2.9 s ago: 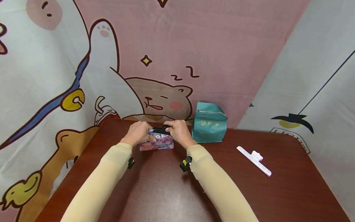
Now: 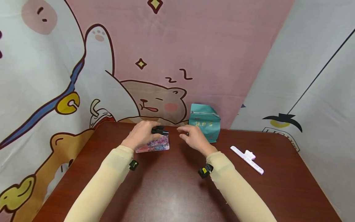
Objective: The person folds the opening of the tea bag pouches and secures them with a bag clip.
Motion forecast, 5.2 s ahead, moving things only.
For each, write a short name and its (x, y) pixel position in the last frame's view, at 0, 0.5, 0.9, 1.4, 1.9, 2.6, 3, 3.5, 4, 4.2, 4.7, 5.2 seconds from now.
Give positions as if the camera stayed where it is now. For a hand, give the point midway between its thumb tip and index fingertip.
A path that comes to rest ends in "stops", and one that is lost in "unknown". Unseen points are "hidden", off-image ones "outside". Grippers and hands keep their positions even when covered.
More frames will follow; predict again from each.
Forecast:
left hand: (166, 130) (171, 130) (175, 130) (180, 128) (189, 123) (200, 118) (204, 117) (212, 114) (216, 111) (217, 112) (218, 112) (220, 113)
right hand: (182, 132) (190, 135) (194, 135) (201, 135) (209, 132) (219, 124) (224, 122) (226, 119) (224, 117) stops

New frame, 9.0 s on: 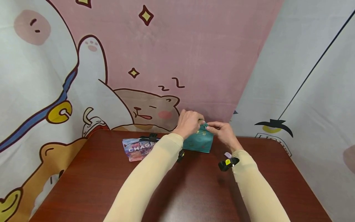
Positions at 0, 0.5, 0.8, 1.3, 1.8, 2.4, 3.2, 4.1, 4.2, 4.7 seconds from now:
right hand: (211, 126) (210, 126) (209, 126) (209, 126) (212, 129) (217, 130) (215, 129) (216, 131) (216, 132) (220, 136)

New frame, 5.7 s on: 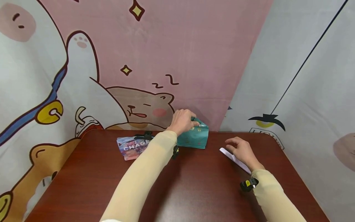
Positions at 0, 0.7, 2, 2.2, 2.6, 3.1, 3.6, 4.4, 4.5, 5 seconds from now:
pale lilac bag clip: (236, 160) (236, 160) (236, 159) (236, 159) (236, 159) (237, 158) (237, 158) (237, 155) (237, 154) (234, 149)
right hand: (231, 145) (238, 149) (243, 155) (243, 156) (243, 157) (243, 156) (243, 154) (243, 151) (242, 151) (240, 146)

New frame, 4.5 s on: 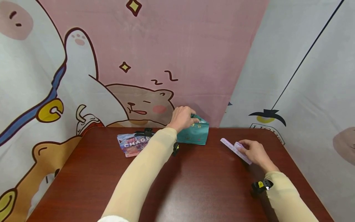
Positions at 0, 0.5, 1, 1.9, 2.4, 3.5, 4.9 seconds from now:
pale lilac bag clip: (237, 150) (234, 145) (230, 141) (225, 133) (222, 129) (219, 127) (216, 125)
right hand: (243, 147) (241, 142) (238, 137) (234, 129) (230, 125) (228, 123) (225, 121)

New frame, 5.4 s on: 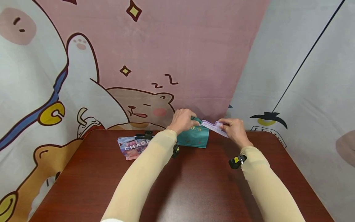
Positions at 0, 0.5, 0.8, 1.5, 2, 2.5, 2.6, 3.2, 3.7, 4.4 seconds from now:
pale lilac bag clip: (215, 128) (213, 127) (212, 127) (211, 126) (210, 125) (208, 124) (206, 123) (204, 123) stops
right hand: (224, 124) (220, 123) (221, 123) (219, 122) (218, 121) (215, 119) (214, 119) stops

